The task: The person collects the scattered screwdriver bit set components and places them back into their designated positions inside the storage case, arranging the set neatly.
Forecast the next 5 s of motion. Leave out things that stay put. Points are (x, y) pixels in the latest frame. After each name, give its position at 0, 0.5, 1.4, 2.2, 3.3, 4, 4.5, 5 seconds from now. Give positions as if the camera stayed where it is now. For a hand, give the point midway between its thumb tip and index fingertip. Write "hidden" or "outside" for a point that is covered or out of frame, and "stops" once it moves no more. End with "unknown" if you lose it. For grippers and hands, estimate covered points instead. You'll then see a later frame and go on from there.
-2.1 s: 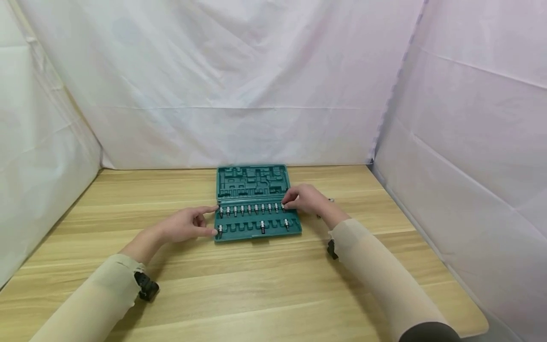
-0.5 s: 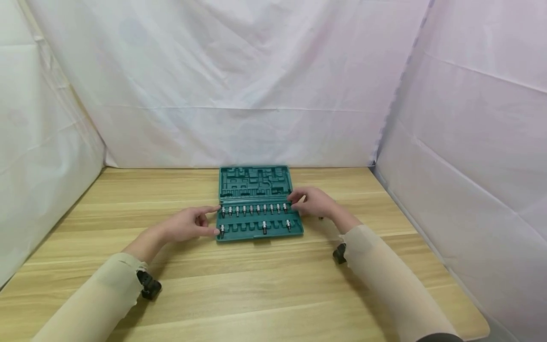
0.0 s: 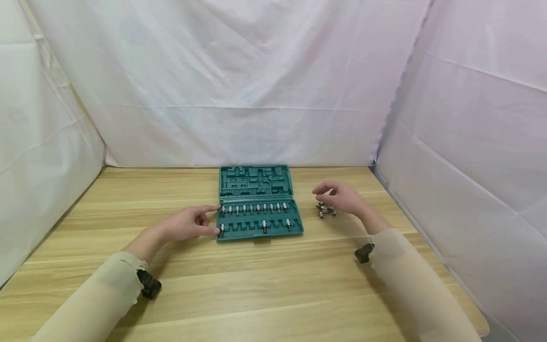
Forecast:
silver screwdriver bit socket: (332, 212) (334, 211) (336, 214) (313, 200) (292, 202) (291, 205) stops
right hand: (317, 196) (338, 208) (340, 215) (314, 199) (292, 203) stops

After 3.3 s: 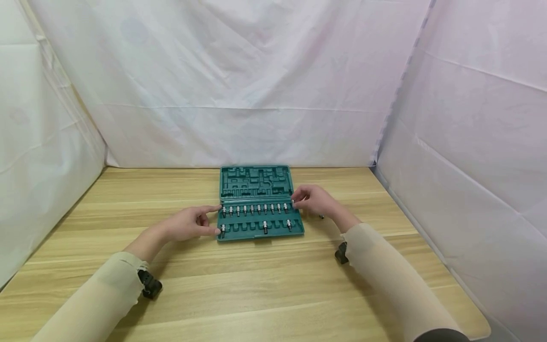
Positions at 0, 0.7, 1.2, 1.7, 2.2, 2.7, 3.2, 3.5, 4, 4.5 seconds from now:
right hand: (293, 204) (293, 206) (293, 207) (293, 208) (293, 207) (304, 199) (326, 196) (337, 200) (339, 203) (346, 207)

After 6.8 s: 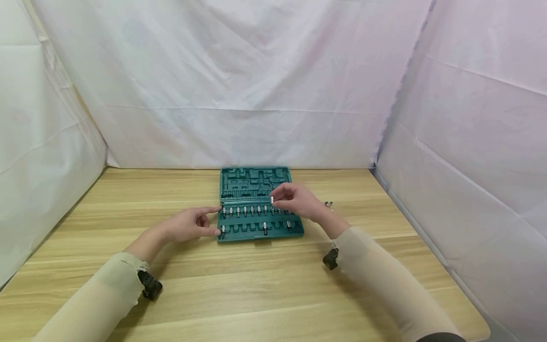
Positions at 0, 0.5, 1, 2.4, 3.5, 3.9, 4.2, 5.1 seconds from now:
silver screwdriver bit socket: (272, 200) (245, 214) (231, 225) (231, 230) stops
right hand: (272, 201) (245, 215) (230, 228) (230, 231) (226, 226) stops

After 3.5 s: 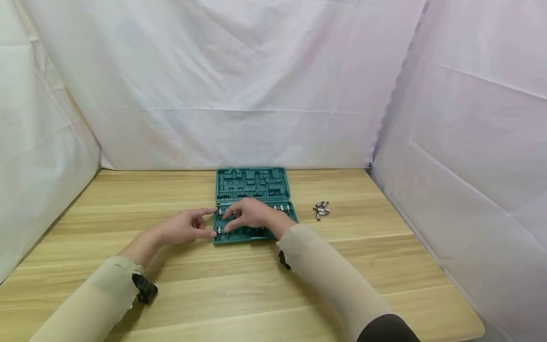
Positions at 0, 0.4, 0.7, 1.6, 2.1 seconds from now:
right hand: (222, 227) (223, 228) (223, 228) (222, 226) (242, 218)

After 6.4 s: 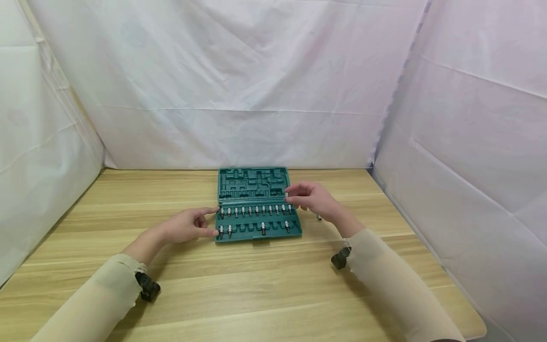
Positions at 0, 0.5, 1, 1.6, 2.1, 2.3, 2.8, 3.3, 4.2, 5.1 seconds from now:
silver screwdriver bit socket: (286, 198) (258, 209) (244, 214) (239, 224) (238, 228) stops
right hand: (287, 197) (258, 211) (244, 216) (238, 224) (237, 229) (237, 230) (234, 228) (233, 227) (240, 223) (312, 201)

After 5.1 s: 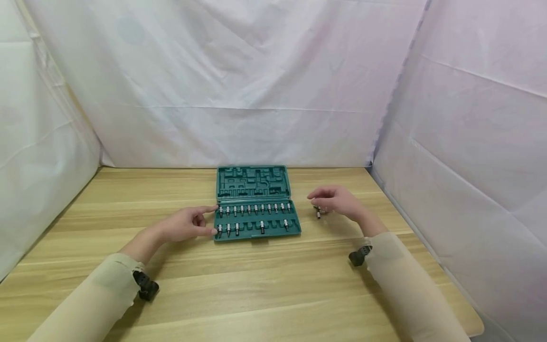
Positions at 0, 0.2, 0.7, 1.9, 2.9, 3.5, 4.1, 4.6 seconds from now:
silver screwdriver bit socket: hidden hidden (326, 202) (325, 195) (285, 203) (260, 211) (249, 219) (245, 225)
right hand: (311, 200) (324, 198) (331, 204) (326, 196) (286, 203) (260, 212) (248, 220) (246, 224)

